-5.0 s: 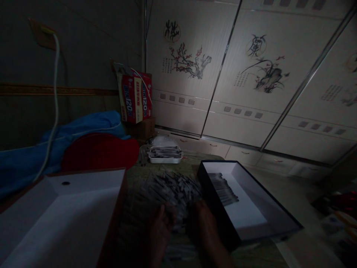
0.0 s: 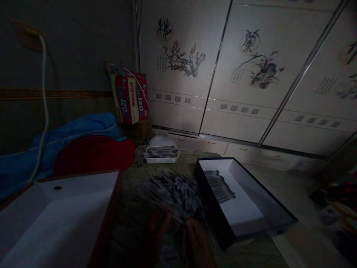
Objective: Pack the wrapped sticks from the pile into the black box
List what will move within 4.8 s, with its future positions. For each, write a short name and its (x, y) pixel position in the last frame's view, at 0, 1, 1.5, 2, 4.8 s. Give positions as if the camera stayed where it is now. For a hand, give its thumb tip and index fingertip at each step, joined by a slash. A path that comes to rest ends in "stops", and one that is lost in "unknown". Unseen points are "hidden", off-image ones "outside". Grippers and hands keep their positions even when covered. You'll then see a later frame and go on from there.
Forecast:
clear-wrapped dark stick: (175, 217) (206, 195) (206, 195) (198, 205) (226, 190)
right hand: (183, 239)/(184, 228) (204, 214)/(201, 209) (205, 212)/(202, 207) (201, 215)/(197, 212) (243, 191)/(239, 193)

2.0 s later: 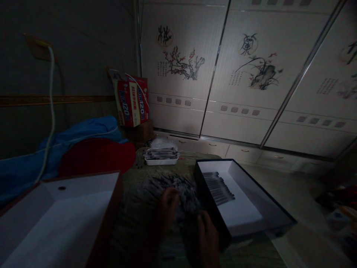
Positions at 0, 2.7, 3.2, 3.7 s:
clear-wrapped dark stick: (195, 206) (225, 191) (219, 195) hidden
left hand: (176, 195)/(178, 194) (154, 207)/(153, 200) (155, 204)/(160, 214) (154, 208)/(154, 203)
right hand: (198, 216)/(195, 213) (241, 192)/(237, 194) (222, 203)/(223, 200) (221, 186)/(220, 189)

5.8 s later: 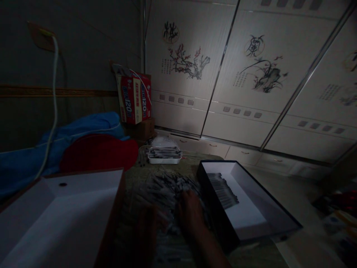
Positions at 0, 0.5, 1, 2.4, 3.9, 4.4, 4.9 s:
clear-wrapped dark stick: (158, 214) (160, 212) (161, 213) (162, 216) (174, 217) stops
left hand: (155, 204)/(160, 212) (159, 203)/(159, 208) (151, 205)/(152, 200) (157, 214)/(154, 209) unknown
right hand: (184, 204)/(180, 201) (189, 202)/(184, 200) (198, 237)/(195, 232) (199, 227)/(190, 225) (186, 227)/(185, 224) (189, 227)/(185, 228) (186, 231)/(183, 226)

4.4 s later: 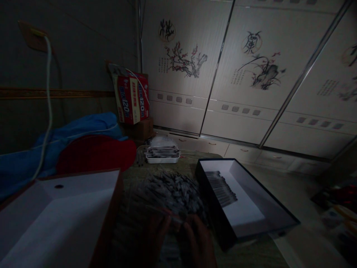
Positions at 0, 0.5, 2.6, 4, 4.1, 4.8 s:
clear-wrapped dark stick: (174, 217) (173, 217) (175, 219) (199, 202) stops
right hand: (186, 226)/(183, 227) (184, 230)/(181, 225) (186, 233)/(184, 221) (202, 217)/(198, 212) stops

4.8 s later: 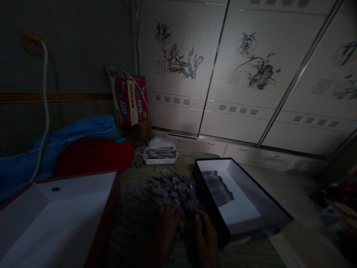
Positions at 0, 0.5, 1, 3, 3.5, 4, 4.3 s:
clear-wrapped dark stick: (195, 201) (168, 221) (169, 219) (226, 199) (228, 207) stops
left hand: (176, 224)/(182, 221) (155, 205)/(154, 202) (159, 202)/(160, 204) (153, 204)/(158, 203) (152, 205)/(156, 204) (153, 207)/(158, 207) (154, 208)/(158, 207)
right hand: (197, 217)/(195, 212) (180, 233)/(175, 229) (178, 233)/(177, 231) (236, 206)/(236, 210) (230, 190)/(228, 192) (188, 251)/(176, 238) (187, 244)/(178, 233)

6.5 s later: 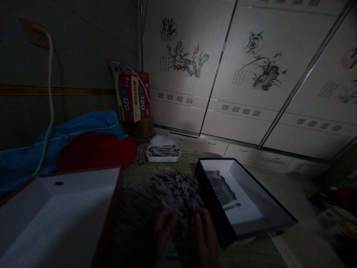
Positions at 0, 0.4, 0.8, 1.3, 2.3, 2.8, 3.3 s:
clear-wrapped dark stick: (174, 212) (169, 213) (169, 211) (179, 213) stops
left hand: (178, 213)/(178, 215) (166, 206)/(165, 204) (167, 205)/(167, 205) (170, 206)/(171, 208) (174, 208)/(175, 210) stops
right hand: (195, 217)/(191, 219) (192, 217)/(192, 223) (192, 223)/(187, 225) (189, 221)/(189, 220) (190, 227)/(189, 228) (189, 231)/(187, 223) (192, 226)/(189, 220)

